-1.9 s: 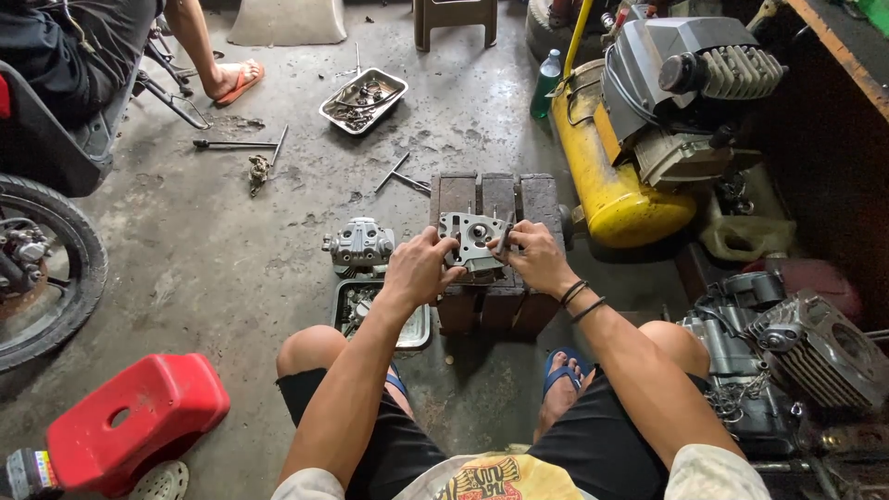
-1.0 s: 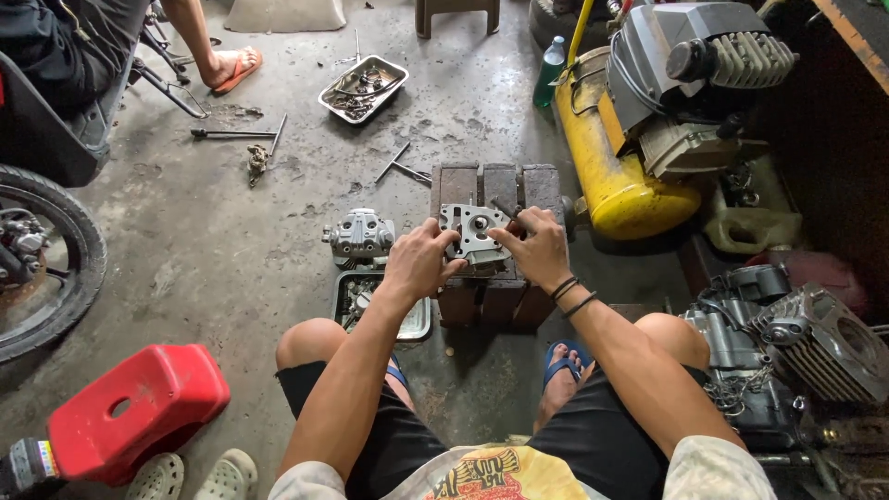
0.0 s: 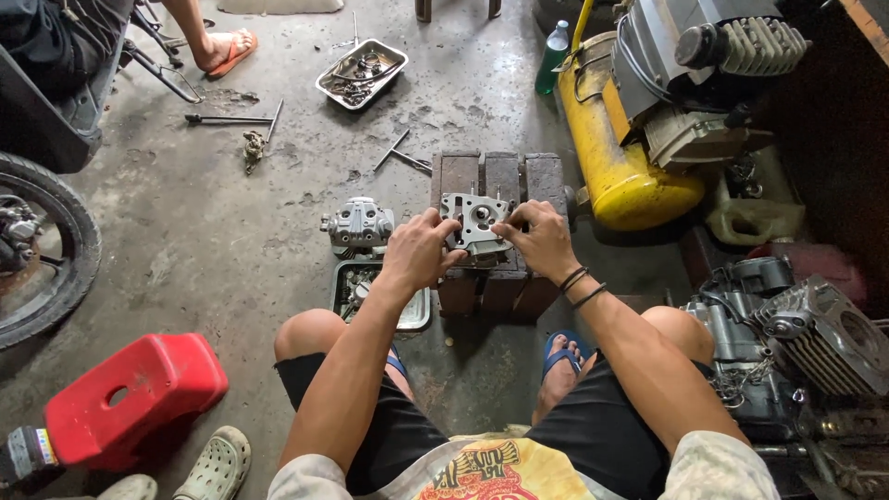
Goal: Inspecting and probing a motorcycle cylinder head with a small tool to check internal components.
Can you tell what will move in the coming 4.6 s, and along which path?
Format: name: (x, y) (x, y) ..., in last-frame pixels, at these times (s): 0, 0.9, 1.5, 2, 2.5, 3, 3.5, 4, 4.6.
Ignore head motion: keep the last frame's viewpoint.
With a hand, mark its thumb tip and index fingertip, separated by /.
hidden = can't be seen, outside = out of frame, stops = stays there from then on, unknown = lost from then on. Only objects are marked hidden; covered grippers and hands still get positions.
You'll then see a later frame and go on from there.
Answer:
metal T-handle tool with a long thin shaft: (507, 218) (508, 221) (506, 217) (509, 220) (508, 217) (591, 192) (559, 209) (554, 210) (563, 206)
left hand: (461, 255)/(458, 230) (462, 257)/(459, 232) (461, 262)/(460, 232) (463, 257)/(459, 231) (464, 258)/(460, 232) (465, 252)/(464, 223) (484, 242)/(474, 213) (492, 244)/(491, 236) (468, 231)/(474, 226)
right hand: (492, 224)/(506, 226) (497, 232)/(506, 232) (501, 231)/(501, 226) (494, 235)/(503, 223) (497, 232)/(505, 227) (590, 186)/(582, 186) (544, 202)/(540, 209) (562, 196)/(554, 203) (583, 189)/(573, 197)

